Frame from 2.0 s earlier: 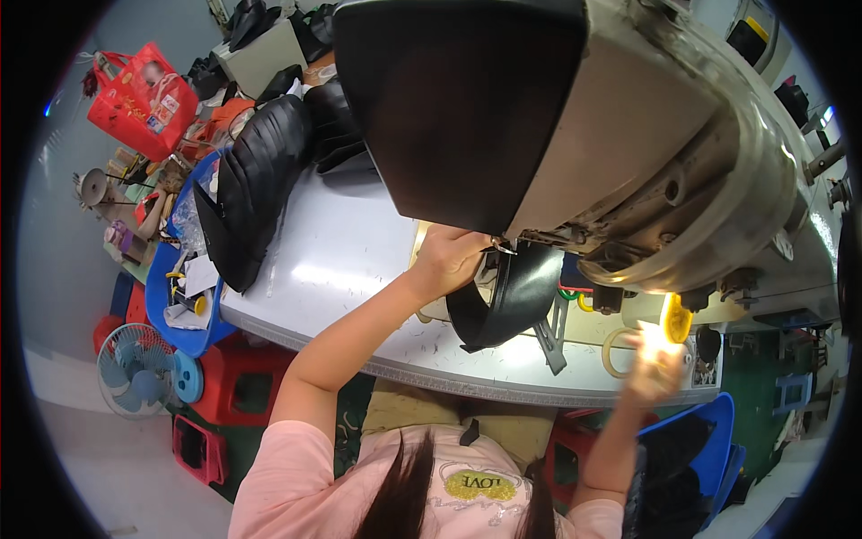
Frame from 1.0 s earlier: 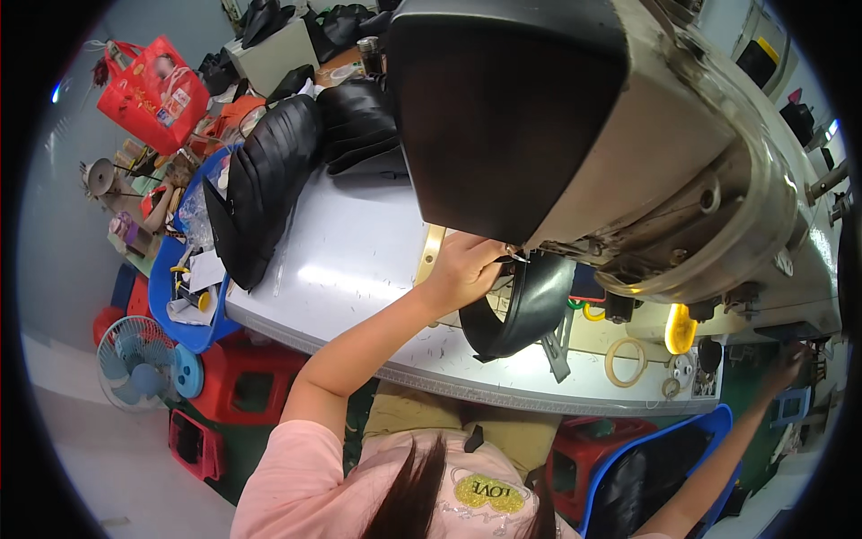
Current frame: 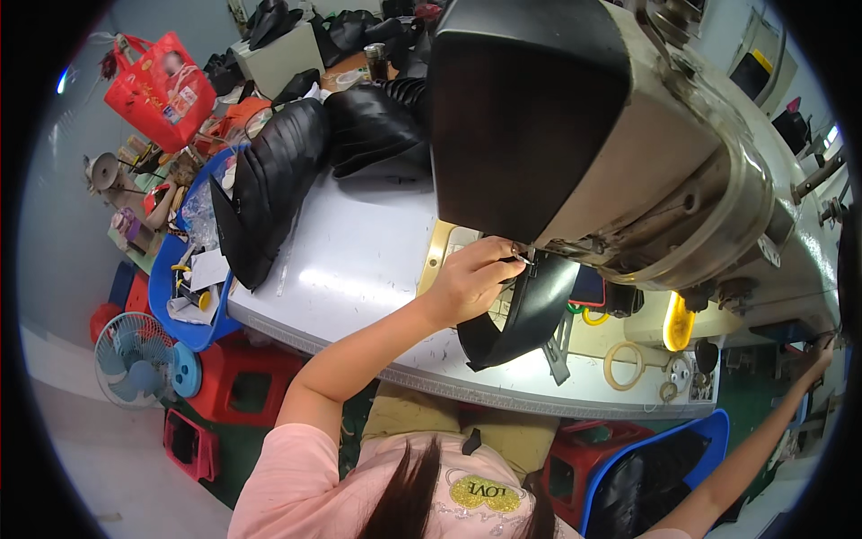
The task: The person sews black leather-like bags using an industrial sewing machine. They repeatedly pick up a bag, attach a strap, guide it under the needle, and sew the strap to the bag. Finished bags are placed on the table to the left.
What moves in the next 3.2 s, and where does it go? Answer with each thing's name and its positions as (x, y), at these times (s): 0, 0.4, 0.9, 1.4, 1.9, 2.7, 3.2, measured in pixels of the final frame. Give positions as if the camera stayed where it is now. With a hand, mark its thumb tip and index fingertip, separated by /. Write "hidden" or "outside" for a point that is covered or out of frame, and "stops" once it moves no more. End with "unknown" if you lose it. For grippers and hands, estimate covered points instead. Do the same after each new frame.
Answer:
black leather shoe upper: (528, 314) (520, 312) (512, 318) (417, 353) (371, 269) stops
black leather shoe upper: hidden hidden hidden hidden hidden (239, 215) (292, 261)
small thread snips: hidden hidden hidden (471, 323) (528, 333) (561, 354) (580, 346)
left hand: (504, 266)/(517, 266) (500, 266)/(512, 266) (478, 276)/(497, 270) (426, 328)/(430, 309) (375, 265)/(386, 252) (210, 245)/(214, 239) (251, 301)/(262, 273)
right hand: (828, 331)/(830, 328) (823, 338)/(826, 335) (666, 351)/(670, 339) (472, 331)/(492, 320) (516, 330)/(533, 328) (551, 348)/(559, 345) (567, 335)/(572, 336)

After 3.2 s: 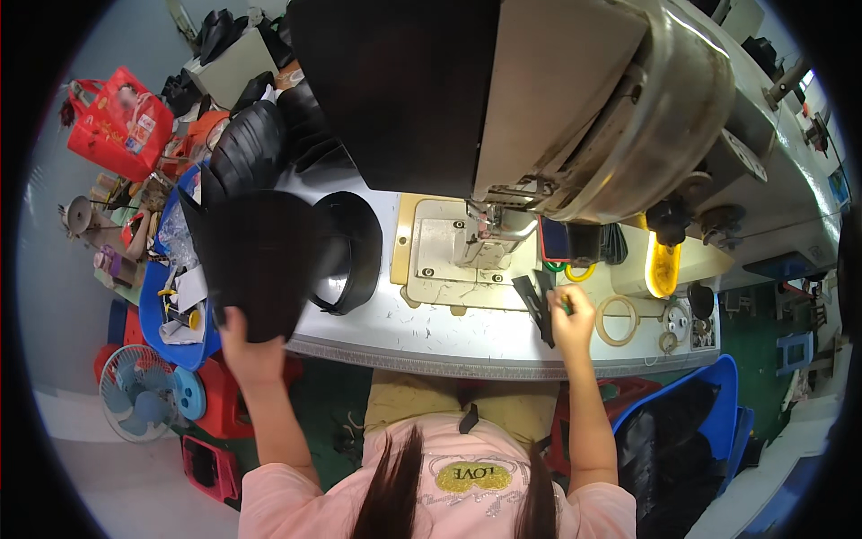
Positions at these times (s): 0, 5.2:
black leather shoe upper: (259, 263) (481, 281)
black slotted leather strap: (535, 309) (433, 242)
left hand: (225, 310)/(233, 280) (484, 238)/(492, 208)
right hand: (552, 295)/(557, 296) (765, 299)/(767, 286)

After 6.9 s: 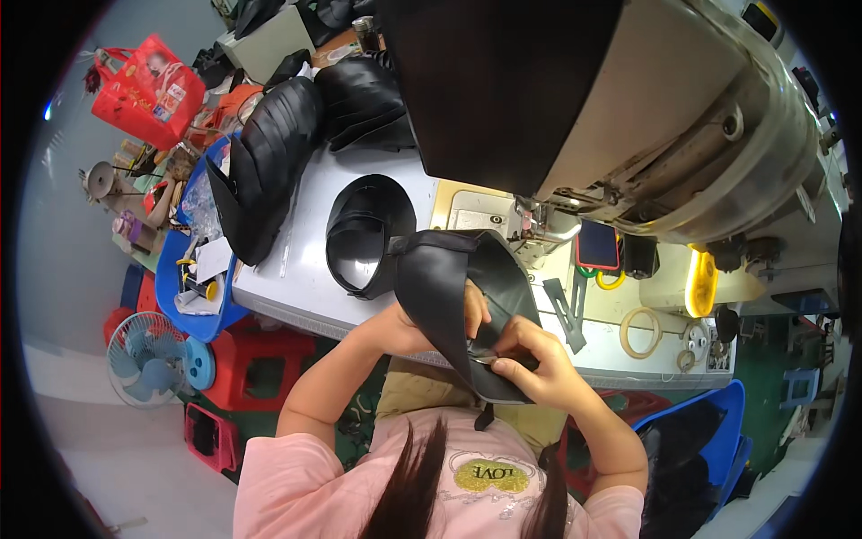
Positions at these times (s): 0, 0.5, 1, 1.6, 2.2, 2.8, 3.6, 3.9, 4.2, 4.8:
black leather shoe upper: (465, 307) (499, 310) (458, 290) (468, 290) (511, 305) (512, 303) (503, 322) (492, 320) (493, 314) (509, 279)
black slotted leather strap: hidden (482, 358) (461, 339) (462, 337) (488, 343) (504, 346) (490, 359) (486, 358) (489, 349) (498, 288)
small thread snips: (488, 360) (605, 305) (549, 350) (545, 329) hidden hidden (581, 319) (578, 314) (579, 306) (591, 284)
left hand: (469, 349)/(452, 346) (467, 334)/(474, 321) (431, 326)/(447, 309) (434, 319)/(459, 300) (469, 391)/(482, 378) (484, 354)/(490, 354) (439, 306)/(449, 279) (427, 331)/(458, 308) (428, 318)/(435, 287) (493, 309)/(506, 299)
right hand: (499, 365)/(507, 353) (565, 302)/(574, 297) (523, 351)/(523, 350) (506, 341)/(530, 306) (517, 349)/(522, 308) (519, 347)/(521, 308) (536, 356)/(529, 305) (541, 354)/(527, 308) (534, 346)/(528, 298) (529, 289)/(530, 260)

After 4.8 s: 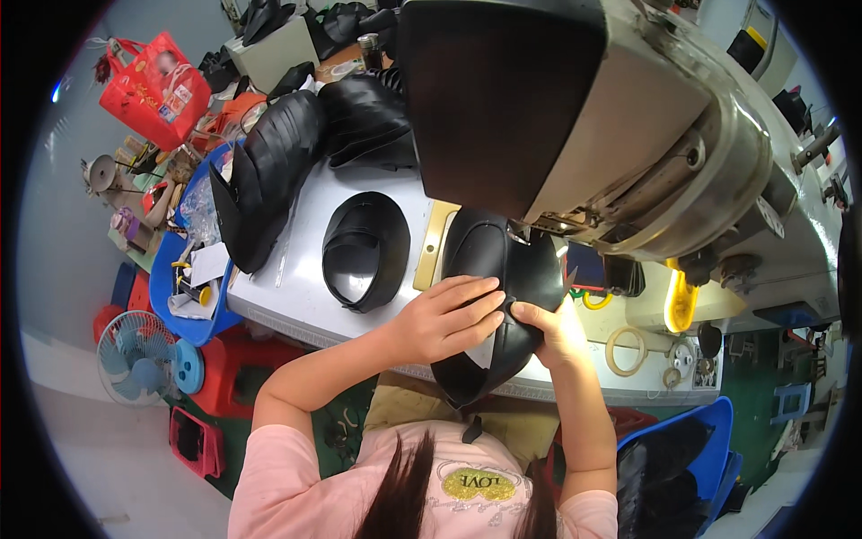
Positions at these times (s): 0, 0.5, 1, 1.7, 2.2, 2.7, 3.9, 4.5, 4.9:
black leather shoe upper: (498, 296) (519, 304) (518, 299) (519, 289) (525, 291) (528, 293) stops
small thread snips: (577, 303) (587, 286) (584, 284) hidden hidden hidden (704, 377) hidden hidden
left hand: (483, 325)/(495, 315) (491, 269)/(507, 260) (501, 257)/(510, 248) (503, 236)/(506, 233) (504, 242)/(510, 235) (504, 241)/(510, 236) (501, 247)/(511, 243) (503, 258)/(513, 250) (501, 255)/(513, 249)
right hand: (517, 306)/(519, 279) (544, 291)/(555, 279) (556, 272)/(569, 288) (780, 343)/(780, 339) (774, 331)/(776, 327) (807, 335)/(808, 329) (713, 361)/(714, 341) (834, 324)/(833, 320) (763, 338)/(761, 334)

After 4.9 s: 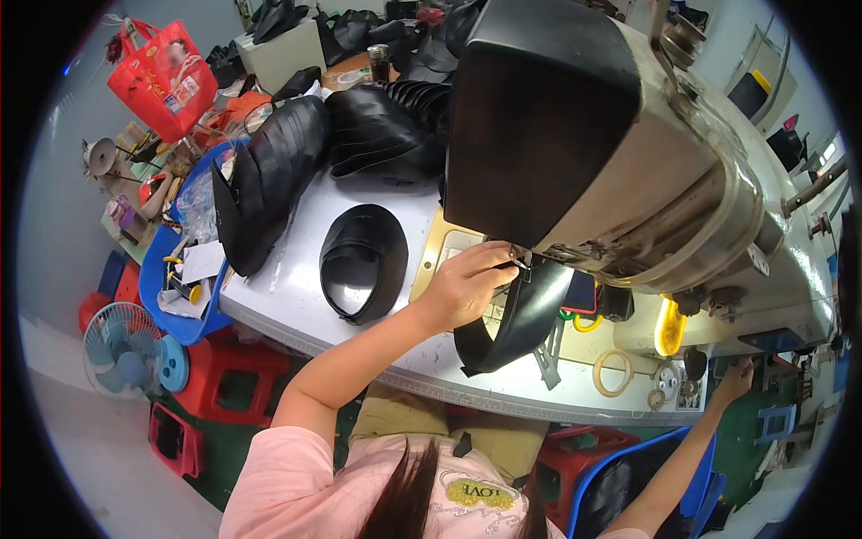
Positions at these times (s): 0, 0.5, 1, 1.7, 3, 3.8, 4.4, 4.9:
black leather shoe upper: (519, 318) (517, 316) (415, 359) (355, 276) (365, 263) stops
black leather shoe upper: hidden hidden hidden hidden (223, 229) (470, 333) (472, 331) (505, 319)
black slotted leather strap: hidden hidden hidden hidden (534, 335) (473, 396) (474, 394) (462, 325)
small thread snips: hidden hidden (497, 350) (524, 347) (544, 347) (504, 389) (503, 388) (569, 335)
left hand: (499, 277)/(511, 272) (493, 268)/(507, 265) (420, 326)/(425, 306) (331, 260)/(345, 248) (189, 287)/(199, 257) (459, 358)/(473, 348) (473, 358)/(480, 356) (493, 302)/(492, 296)
right hand: (748, 361)/(746, 357) (712, 374)/(707, 367) (490, 358)/(510, 343) (500, 342)/(519, 342) (535, 344)/(546, 339) (472, 385)/(486, 405) (477, 385)/(486, 401) (538, 326)/(536, 326)

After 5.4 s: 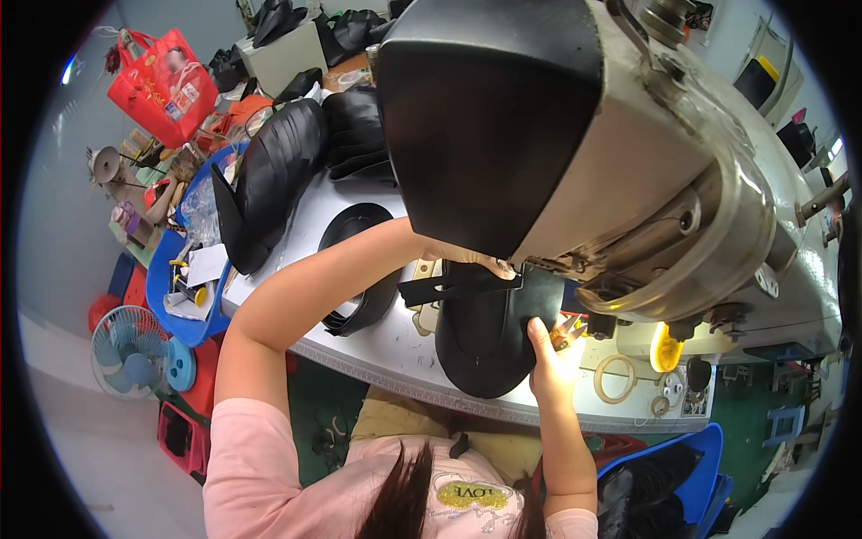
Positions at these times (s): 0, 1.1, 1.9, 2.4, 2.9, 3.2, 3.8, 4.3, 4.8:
black leather shoe upper: (492, 323) hidden hidden hidden (498, 328) (495, 321) (482, 343) (426, 340) (432, 345)
black slotted leather strap: hidden hidden hidden hidden (461, 280) (457, 274) (430, 368) hidden hidden
small thread snips: (567, 330) hidden hidden (692, 411) hidden hidden hidden (446, 382) (538, 389)

